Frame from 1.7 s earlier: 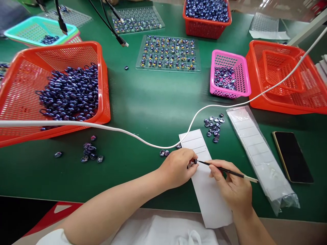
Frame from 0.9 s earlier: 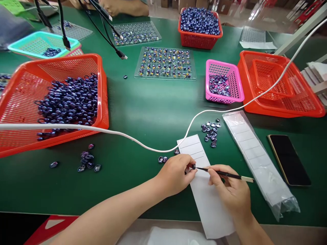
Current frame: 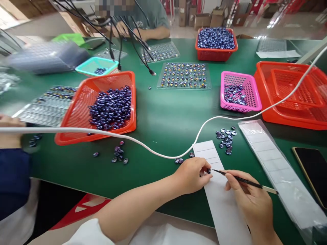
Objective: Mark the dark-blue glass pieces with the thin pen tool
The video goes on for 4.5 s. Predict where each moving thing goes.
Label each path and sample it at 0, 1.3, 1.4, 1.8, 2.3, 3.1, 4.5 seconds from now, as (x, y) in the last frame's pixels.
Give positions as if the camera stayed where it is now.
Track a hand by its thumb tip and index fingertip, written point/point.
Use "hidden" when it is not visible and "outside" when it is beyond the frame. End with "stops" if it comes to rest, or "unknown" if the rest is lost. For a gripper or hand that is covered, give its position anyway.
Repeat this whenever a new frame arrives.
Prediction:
thin black tweezer-like pen tool: (244, 181) (255, 183) (269, 189) (252, 166) (248, 166) (248, 165) (245, 175)
dark-blue oval glass piece: (181, 161) (178, 157) (176, 158) hidden hidden hidden (217, 170)
left hand: (210, 177)/(209, 171) (174, 158)/(178, 157) (173, 158)/(177, 157) (199, 160)/(204, 161) (207, 167)/(214, 163) (205, 169)/(214, 163) (220, 176)/(215, 170)
right hand: (228, 175)/(228, 174) (240, 178)/(236, 175) (248, 182)/(243, 177) (238, 162)/(237, 162) (234, 162)/(232, 162) (233, 160)/(232, 162) (236, 173)/(233, 171)

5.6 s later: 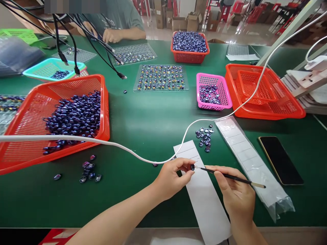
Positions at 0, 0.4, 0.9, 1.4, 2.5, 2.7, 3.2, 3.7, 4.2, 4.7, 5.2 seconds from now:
thin black tweezer-like pen tool: (232, 178) (227, 177) (226, 178) (225, 178) (223, 176) (223, 176) (224, 175) (231, 178) (227, 175) (243, 177) (224, 159)
dark-blue oval glass piece: (193, 167) (192, 167) (192, 168) (192, 168) (192, 169) (192, 169) (193, 169) (148, 161) (108, 153) stops
left hand: (192, 172)/(196, 164) (191, 170)/(195, 163) (191, 171)/(196, 164) (191, 172)/(195, 165) (190, 173)/(196, 167) (191, 172)/(196, 166) (191, 174)/(196, 166) (141, 165)/(148, 156) (153, 166)/(159, 162) (153, 163)/(156, 163) (183, 165)/(192, 162)
right hand: (216, 173)/(216, 170) (212, 174)/(209, 171) (210, 174)/(208, 171) (210, 173)/(207, 171) (208, 172)/(207, 171) (209, 172)/(208, 171) (208, 171)/(208, 170) (214, 173)/(214, 169) (211, 172)/(211, 167) (224, 174)/(221, 170) (212, 158)/(211, 157)

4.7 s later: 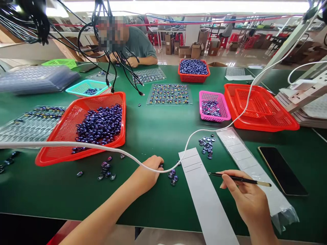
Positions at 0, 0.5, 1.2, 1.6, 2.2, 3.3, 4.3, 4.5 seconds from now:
thin black tweezer-like pen tool: (240, 179) (223, 164) (222, 164) (222, 164) (221, 164) (229, 176) (221, 179) (221, 179)
dark-blue oval glass piece: (161, 165) hidden hidden hidden hidden (192, 172) (194, 174) (194, 174)
left hand: (160, 166)/(162, 167) (187, 170)/(195, 168) (188, 173)/(197, 168) (188, 174)/(196, 169) (188, 174)/(196, 169) (192, 175)/(194, 169) stops
right hand: (223, 175)/(221, 174) (212, 163)/(212, 164) (211, 163)/(211, 165) (211, 162)/(212, 164) (211, 162)/(211, 164) (216, 174)/(214, 172) (208, 175)/(207, 174) (208, 176)/(207, 174)

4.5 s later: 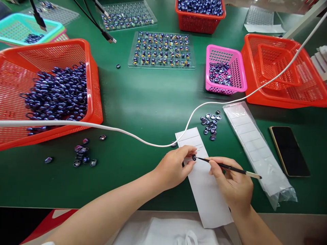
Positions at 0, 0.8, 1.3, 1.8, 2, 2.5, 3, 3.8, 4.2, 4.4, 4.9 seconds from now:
thin black tweezer-like pen tool: (229, 167) (232, 169) (227, 167) (228, 166) (237, 166) (234, 167) (232, 162) (228, 150) (228, 150) (228, 150) (233, 150)
dark-blue oval glass piece: (194, 158) (193, 157) (194, 158) (194, 159) (187, 152) hidden hidden hidden hidden hidden hidden
left hand: (192, 162)/(197, 153) (191, 161)/(197, 151) (191, 162)/(197, 152) (192, 164)/(198, 150) (183, 157)/(190, 146) (126, 147)/(132, 138) (173, 146)/(174, 148) (187, 158)/(196, 152) stops
right hand: (212, 163)/(210, 160) (214, 164)/(212, 159) (211, 163)/(209, 161) (213, 162)/(211, 159) (220, 161)/(219, 158) (217, 163)/(216, 160) (218, 160)/(217, 157) (214, 150)/(214, 149) (215, 149)/(216, 149) (215, 149)/(215, 149) (219, 147)/(218, 148)

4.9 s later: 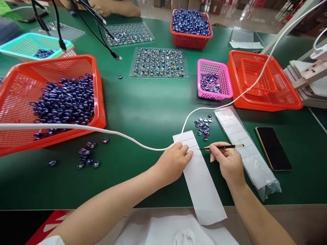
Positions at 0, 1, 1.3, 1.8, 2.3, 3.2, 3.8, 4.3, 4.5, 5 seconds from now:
thin black tweezer-like pen tool: (222, 147) (225, 161) (222, 163) (221, 163) (220, 163) (219, 163) (227, 163) (225, 163) (225, 162) (228, 154)
dark-blue oval glass piece: hidden (190, 156) (191, 158) (190, 157) (190, 157) (190, 158) (185, 153) (108, 149) stops
left hand: (183, 156)/(191, 152) (193, 161)/(195, 152) (193, 162)/(194, 154) (193, 162)/(194, 154) (193, 162)/(194, 155) (192, 162)/(194, 155) (187, 156)/(189, 148) (136, 148)/(137, 139) (162, 157)/(161, 154) (169, 154)/(170, 157)
right hand: (211, 145)/(210, 146) (211, 159)/(210, 157) (207, 160)/(206, 157) (207, 160)/(205, 158) (206, 160)/(204, 158) (205, 161)/(204, 160) (212, 160)/(211, 157) (211, 160)/(210, 157) (210, 159)/(210, 157) (215, 153)/(214, 151)

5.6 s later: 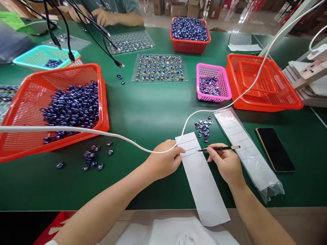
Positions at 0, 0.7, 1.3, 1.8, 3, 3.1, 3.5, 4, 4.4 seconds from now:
thin black tweezer-like pen tool: (220, 148) (220, 149) (219, 149) (228, 152) (224, 163) (222, 163) (221, 163) (220, 163) (224, 163)
left hand: (178, 153)/(185, 152) (184, 158)/(192, 152) (185, 158)/(193, 152) (183, 155)/(191, 151) (192, 162)/(194, 154) stops
right hand: (208, 148)/(208, 148) (209, 148)/(210, 149) (207, 148)/(207, 149) (216, 151)/(214, 152) (209, 160)/(209, 159) (209, 161)/(208, 158) (207, 160)/(207, 159) (207, 161)/(206, 159) (210, 161)/(209, 158)

